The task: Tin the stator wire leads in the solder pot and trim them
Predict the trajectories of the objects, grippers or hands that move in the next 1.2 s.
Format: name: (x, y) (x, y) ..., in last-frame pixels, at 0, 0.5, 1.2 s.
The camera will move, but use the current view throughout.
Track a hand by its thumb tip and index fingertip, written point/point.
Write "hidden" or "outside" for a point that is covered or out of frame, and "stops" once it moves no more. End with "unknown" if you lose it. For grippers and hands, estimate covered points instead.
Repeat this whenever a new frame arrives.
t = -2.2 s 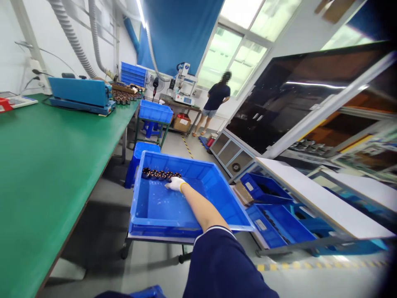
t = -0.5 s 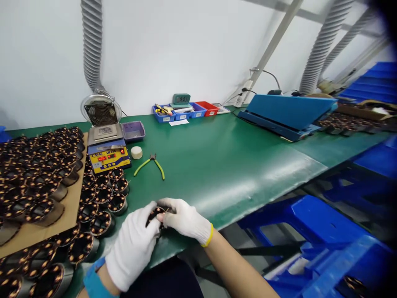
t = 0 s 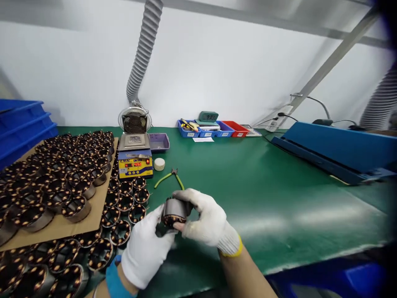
copper-wound stator: (176, 214) (180, 199) (173, 205)
left hand: (171, 224)/(169, 207) (161, 214)/(152, 202) (146, 212)/(142, 214)
right hand: (176, 221)/(172, 194) (176, 205)/(179, 186) (168, 211)/(173, 190)

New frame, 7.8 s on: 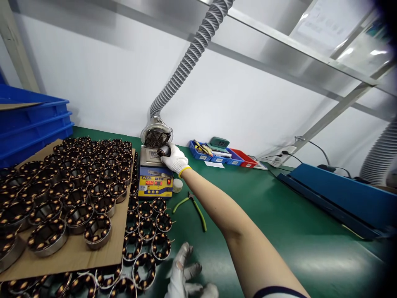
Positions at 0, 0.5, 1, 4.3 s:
copper-wound stator: (164, 151) (167, 147) (173, 145) (269, 251)
copper-wound stator: (161, 247) (161, 247) (161, 247) (197, 243)
right hand: (163, 157)/(167, 143) (164, 154)/(169, 140) (168, 151)/(174, 139) (214, 255)/(209, 221)

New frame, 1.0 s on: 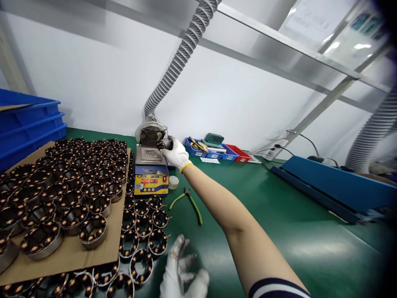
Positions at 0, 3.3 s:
copper-wound stator: (167, 144) (259, 240)
copper-wound stator: (158, 243) (193, 238)
right hand: (162, 150)/(168, 138) (207, 247)/(203, 216)

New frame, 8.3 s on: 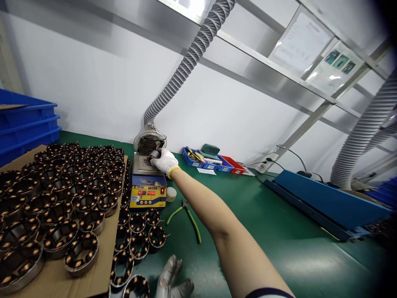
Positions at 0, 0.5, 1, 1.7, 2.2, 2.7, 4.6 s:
copper-wound stator: (155, 155) (156, 154) (215, 178) (234, 252) (240, 259) (247, 267) (247, 267)
copper-wound stator: (157, 237) (157, 237) (157, 237) hidden hidden (198, 288) (205, 254)
right hand: (152, 159)/(156, 152) (153, 158)/(157, 151) (234, 186)/(230, 186) (240, 264)/(228, 251) unknown

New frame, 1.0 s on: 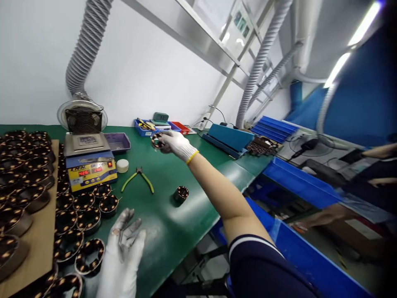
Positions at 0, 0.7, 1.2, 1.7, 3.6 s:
copper-wound stator: (159, 142) (176, 190) (180, 193) (184, 195) (184, 195)
copper-wound stator: (109, 205) hidden hidden (141, 224) (147, 200)
left hand: (139, 225)/(127, 210) (116, 225)/(113, 211) unknown
right hand: (167, 143)/(166, 144) (172, 195)/(168, 190) unknown

